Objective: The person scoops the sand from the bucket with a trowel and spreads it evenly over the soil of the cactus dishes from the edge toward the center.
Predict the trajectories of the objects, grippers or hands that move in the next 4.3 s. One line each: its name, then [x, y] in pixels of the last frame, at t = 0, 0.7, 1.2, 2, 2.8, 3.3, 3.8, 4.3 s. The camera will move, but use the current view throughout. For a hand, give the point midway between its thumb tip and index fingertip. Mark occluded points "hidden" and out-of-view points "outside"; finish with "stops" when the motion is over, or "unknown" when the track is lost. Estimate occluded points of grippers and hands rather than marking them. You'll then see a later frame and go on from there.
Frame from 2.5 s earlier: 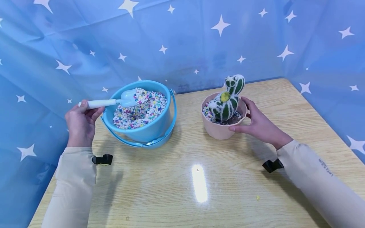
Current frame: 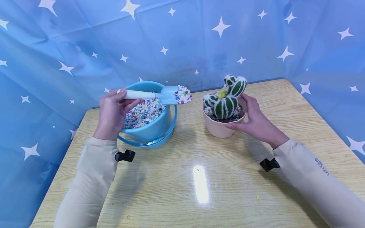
light blue trowel with white handle: [156, 96] [165, 98] [167, 99] [172, 100] [177, 101] [179, 101] [182, 100] [184, 98]
left hand: [131, 89] [142, 88] [144, 89] [151, 89] [155, 88] [159, 86] [163, 83] [168, 78]

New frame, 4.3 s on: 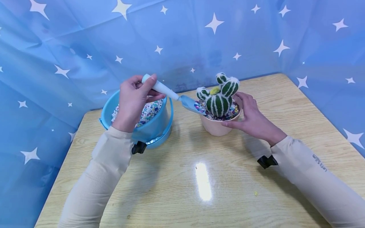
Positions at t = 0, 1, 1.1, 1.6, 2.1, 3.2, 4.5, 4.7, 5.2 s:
light blue trowel with white handle: [177, 97] [169, 95] [161, 94] [103, 89] [95, 93] [100, 99] [108, 108] stops
left hand: [160, 77] [148, 75] [137, 74] [72, 71] [72, 71] [87, 76] [88, 95] [89, 96] [86, 99]

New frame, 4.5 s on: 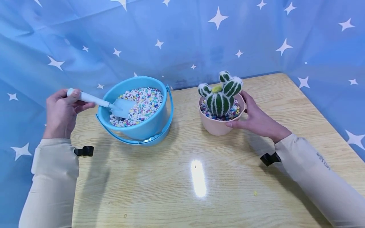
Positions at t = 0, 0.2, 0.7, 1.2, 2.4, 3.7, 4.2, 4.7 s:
light blue trowel with white handle: [106, 104] [107, 104] [105, 104] [107, 105] [138, 95] [169, 95] [172, 97] [174, 97]
left hand: [85, 89] [86, 90] [83, 94] [81, 100] [110, 90] [144, 85] [149, 85] [151, 82]

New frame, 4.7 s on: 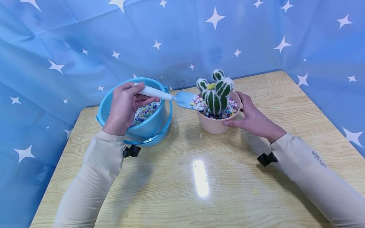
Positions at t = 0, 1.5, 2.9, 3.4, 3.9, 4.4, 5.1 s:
light blue trowel with white handle: [172, 98] [179, 97] [171, 93] [133, 86] [103, 94] [97, 100] [104, 107]
left hand: [149, 84] [162, 78] [153, 71] [103, 71] [75, 78] [76, 81] [80, 94]

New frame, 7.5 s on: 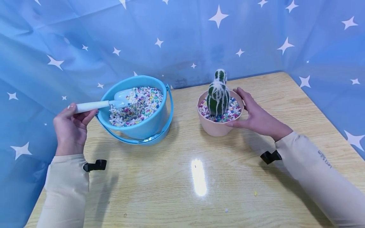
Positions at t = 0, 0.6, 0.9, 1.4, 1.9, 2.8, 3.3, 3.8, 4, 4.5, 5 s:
light blue trowel with white handle: [108, 103] [112, 99] [116, 96] [137, 92] [155, 90] [168, 90] [171, 91] [171, 90] [172, 90] [173, 88] [173, 84]
left hand: [80, 104] [82, 101] [86, 97] [108, 87] [127, 83] [145, 78] [149, 77] [149, 75] [150, 73] [153, 69] [154, 64]

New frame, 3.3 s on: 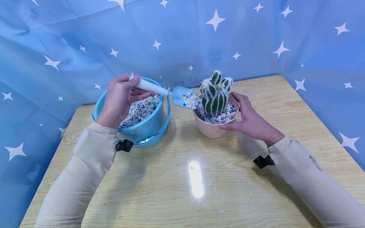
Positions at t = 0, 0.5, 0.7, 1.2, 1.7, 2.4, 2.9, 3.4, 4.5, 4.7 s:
light blue trowel with white handle: [168, 92] [168, 91] [168, 91] [170, 89] [170, 86] [169, 86] [167, 88] [146, 84] [91, 98] [94, 100]
left hand: [145, 78] [146, 76] [147, 75] [150, 71] [151, 66] [153, 66] [149, 69] [120, 65] [79, 77] [77, 83]

